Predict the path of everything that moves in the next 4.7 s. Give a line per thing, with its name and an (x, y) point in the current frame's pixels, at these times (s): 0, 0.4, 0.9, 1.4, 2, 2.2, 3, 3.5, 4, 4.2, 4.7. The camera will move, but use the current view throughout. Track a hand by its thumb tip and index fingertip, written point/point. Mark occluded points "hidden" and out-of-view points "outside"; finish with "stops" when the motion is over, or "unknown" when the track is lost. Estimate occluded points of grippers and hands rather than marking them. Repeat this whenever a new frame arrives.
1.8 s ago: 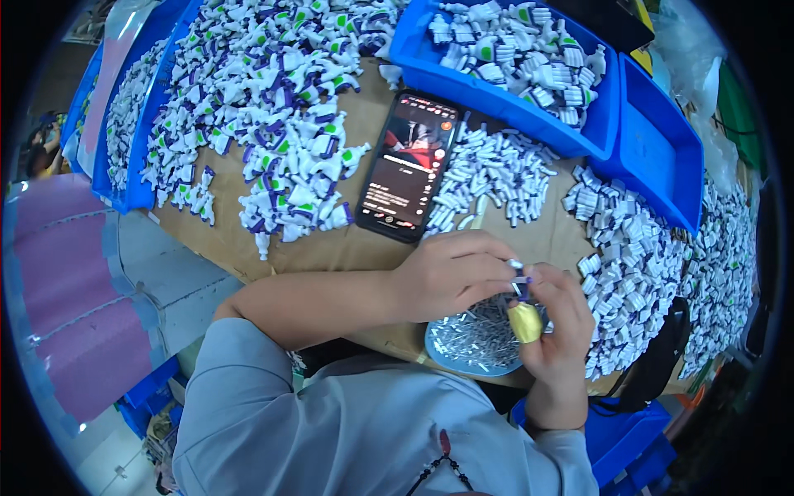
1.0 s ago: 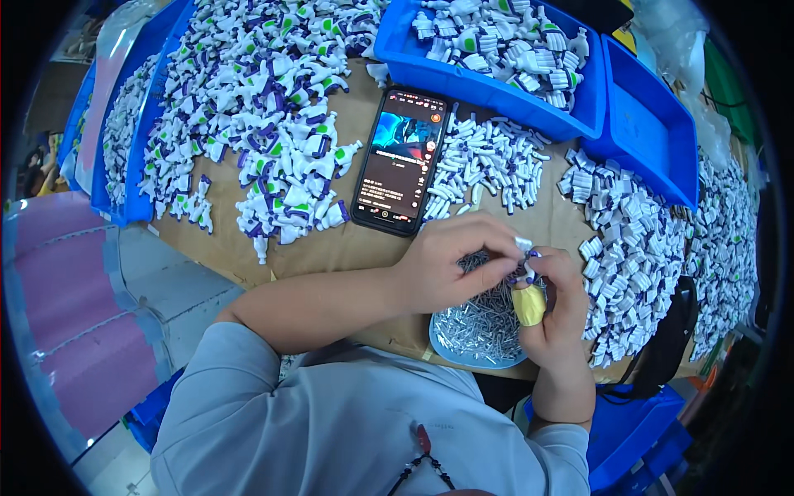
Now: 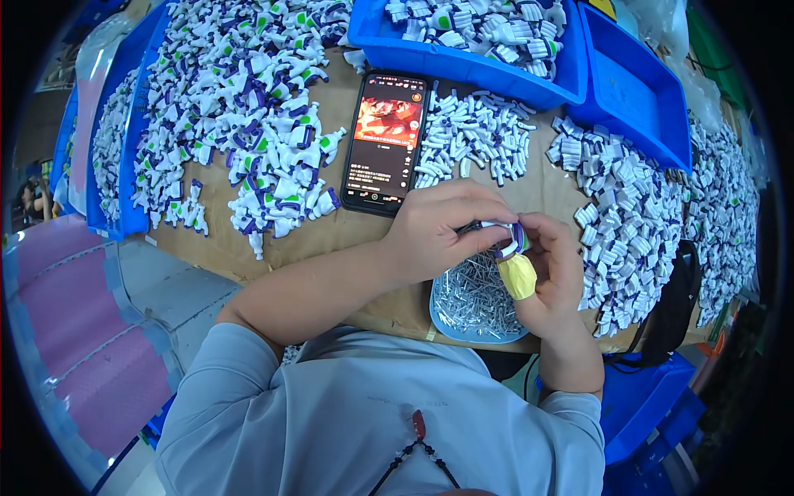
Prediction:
white, purple and green toy body: (515, 242) (511, 243) (515, 245) (517, 248) (523, 239) (529, 246) (512, 300) (512, 300) (521, 287) (521, 282) (513, 246)
white ribbed plastic piece: (494, 227) hidden hidden hidden (506, 228) (510, 241) (497, 294) (497, 295) (507, 282) (508, 280) (494, 243)
left hand: (499, 233)/(509, 215) (494, 236)/(502, 226) (491, 245)/(504, 234) (489, 257)/(509, 252) (501, 249)/(509, 205) (498, 234)/(505, 216) (501, 274)/(499, 298) (506, 272)/(507, 304) (514, 259)/(502, 285) (510, 263)/(492, 284) (499, 227)/(489, 240)
right hand: (503, 263)/(523, 215) (506, 265)/(512, 224) (502, 267)/(509, 227) (503, 267)/(504, 215) (512, 256)/(524, 211) (503, 260)/(516, 218) (477, 326)/(509, 270) (475, 327)/(509, 273) (481, 320)/(509, 251) (481, 312)/(510, 260) (488, 258)/(509, 221)

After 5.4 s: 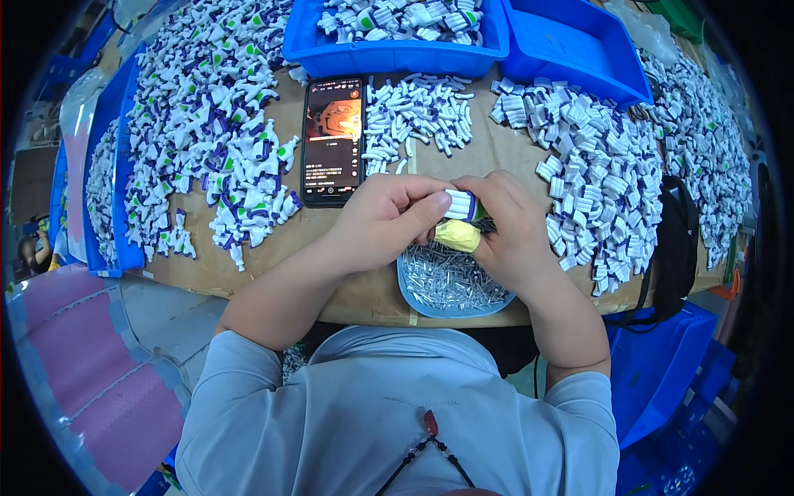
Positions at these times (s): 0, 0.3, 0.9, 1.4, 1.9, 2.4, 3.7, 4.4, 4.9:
white, purple and green toy body: hidden hidden hidden hidden (245, 128) (463, 183) (478, 182) (472, 187) (611, 183)
left hand: (443, 191)/(462, 205) (443, 193)/(454, 208) (339, 70)/(357, 19) (249, 149)/(250, 133) (262, 129)/(261, 105) (454, 194)/(487, 170) (461, 197)/(465, 182) (460, 210)/(462, 195) (402, 172)/(403, 153)
right hand: (449, 222)/(458, 183) (450, 221)/(460, 190) (457, 250)/(452, 211) (459, 268)/(443, 254) (467, 267)/(446, 258) (460, 262)/(445, 248) (493, 213)/(492, 197) (485, 222)/(472, 161) (580, 228)/(611, 161)

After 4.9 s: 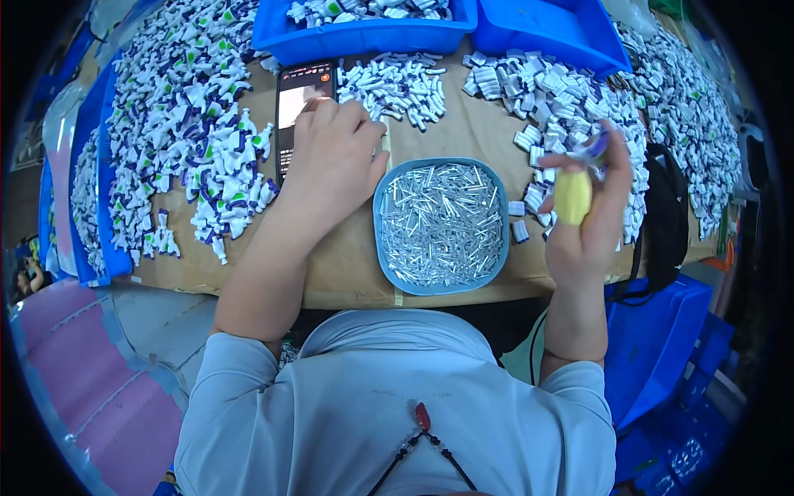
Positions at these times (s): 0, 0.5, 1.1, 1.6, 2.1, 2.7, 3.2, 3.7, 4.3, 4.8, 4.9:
white, purple and green toy body: (593, 149) (534, 166) (464, 157) (450, 162) (445, 166) (458, 159) (460, 160) (460, 160) (463, 163) (452, 174) (451, 174)
small white plastic peg: hidden hidden (409, 153) (426, 148) (431, 153) (449, 151) (464, 150) (470, 150) (475, 150) (460, 160) (459, 160)
white ribbed plastic piece: hidden hidden (409, 174) hidden hidden (384, 176) (388, 181) (399, 172) (410, 131) (425, 159) (424, 160)
left hand: (379, 151)/(379, 132) (378, 148)/(375, 139) (403, 131)/(424, 139) (416, 141)/(424, 131) (420, 158)/(423, 142) (423, 161)/(431, 134) (427, 166)/(434, 140) (418, 172)/(428, 134) (401, 139)/(427, 145) (410, 152)/(426, 185) (409, 154)/(426, 186)
right hand: (564, 197)/(591, 127) (528, 203)/(537, 148) (456, 196)/(469, 106) (449, 191)/(439, 140) (445, 193)/(436, 153) (455, 182)/(455, 132) (455, 182)/(458, 134) (456, 185)/(462, 134) (457, 185)/(464, 137) (451, 196)/(451, 147) (449, 197)/(449, 149)

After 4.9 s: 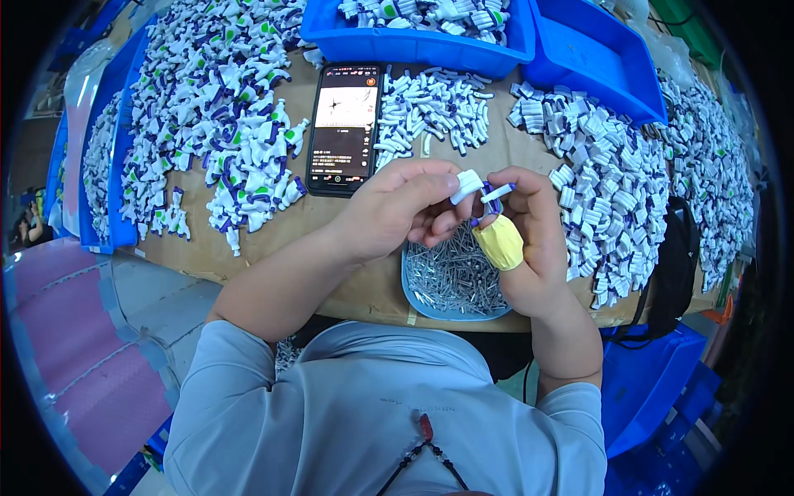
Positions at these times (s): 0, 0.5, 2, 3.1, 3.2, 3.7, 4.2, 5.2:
white, purple and green toy body: (489, 205) (488, 211) (500, 233) (493, 238) (491, 239) (490, 237) (488, 246) (480, 258)
white ribbed plastic piece: (465, 186) (471, 198) (484, 231) (464, 240) (463, 242) (477, 237) (476, 244) (449, 265)
left hand: (452, 179)/(462, 212) (464, 196)/(455, 228) (478, 214)/(479, 248) (465, 261)/(471, 230) (462, 262)/(469, 233) (482, 221)/(482, 227) (487, 217)/(490, 237) (408, 129)/(394, 105)
right hand: (483, 227)/(491, 179) (476, 232)/(485, 183) (456, 272)/(478, 207) (481, 256)/(489, 222) (482, 258)/(489, 225) (444, 256)/(486, 205) (442, 262)/(487, 224) (483, 275)/(472, 244)

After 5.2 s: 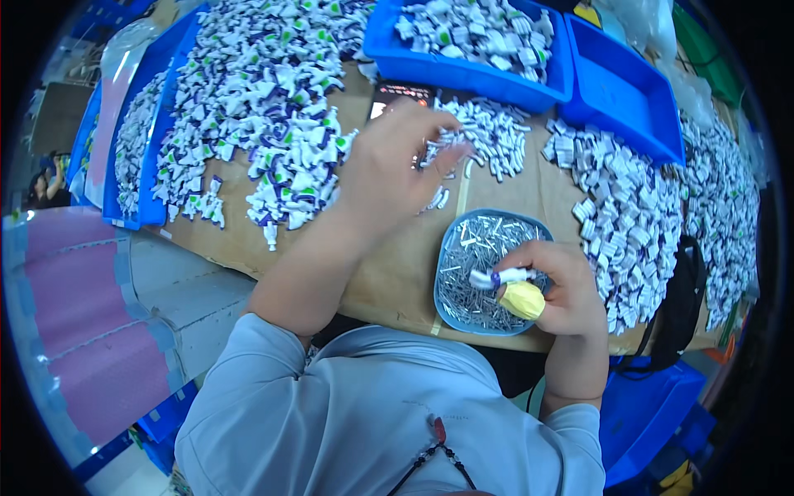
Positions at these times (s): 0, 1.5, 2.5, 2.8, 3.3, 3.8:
white, purple and green toy body: hidden (492, 173) (519, 212) (520, 220) (581, 189) (563, 229)
small white plastic peg: hidden hidden hidden hidden (466, 164) (502, 181)
thin metal pin: hidden (493, 267) (511, 230) hidden hidden hidden
left hand: (461, 153)/(449, 129) (479, 187)/(473, 160) (498, 234)/(504, 218) (503, 237)/(507, 217) (464, 181)/(457, 167) (494, 194)/(491, 187)
right hand: (510, 293)/(504, 264) (501, 278)/(508, 271) (519, 251)/(528, 237) (516, 253)/(534, 189) (577, 219)/(592, 177) (535, 248)/(569, 195)

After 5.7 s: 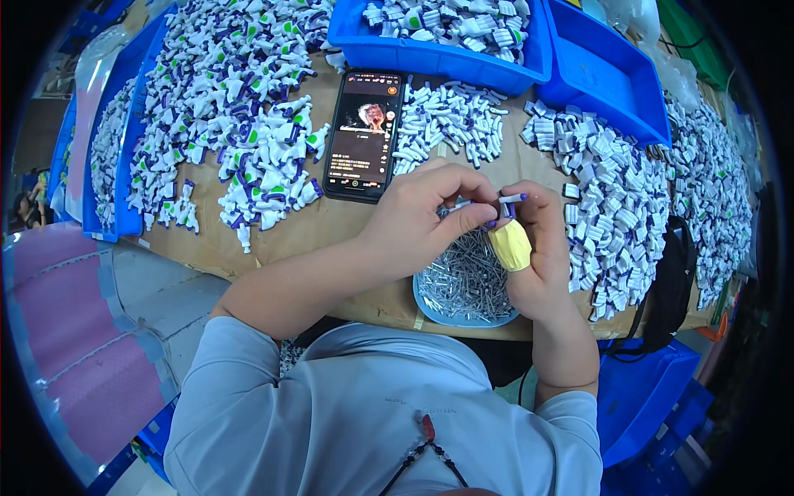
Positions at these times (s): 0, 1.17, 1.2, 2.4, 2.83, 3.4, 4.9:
white, purple and green toy body: (505, 212) (497, 221) (496, 221) (496, 215) (513, 220) (510, 247) (513, 221)
white ribbed plastic piece: hidden (492, 203) (493, 204) (490, 207) (497, 212) (490, 243) (486, 215)
left hand: (485, 213)/(487, 194) (464, 204)/(479, 201) (465, 206)/(480, 204) (473, 222)/(484, 215) (484, 225)/(492, 194) (485, 232)/(483, 250) (484, 222)/(482, 208)
right hand: (499, 232)/(505, 188) (497, 242)/(501, 205) (497, 242)/(501, 203) (495, 238)/(497, 190) (498, 236)/(497, 192) (479, 291)/(497, 221) (491, 244)/(512, 206)

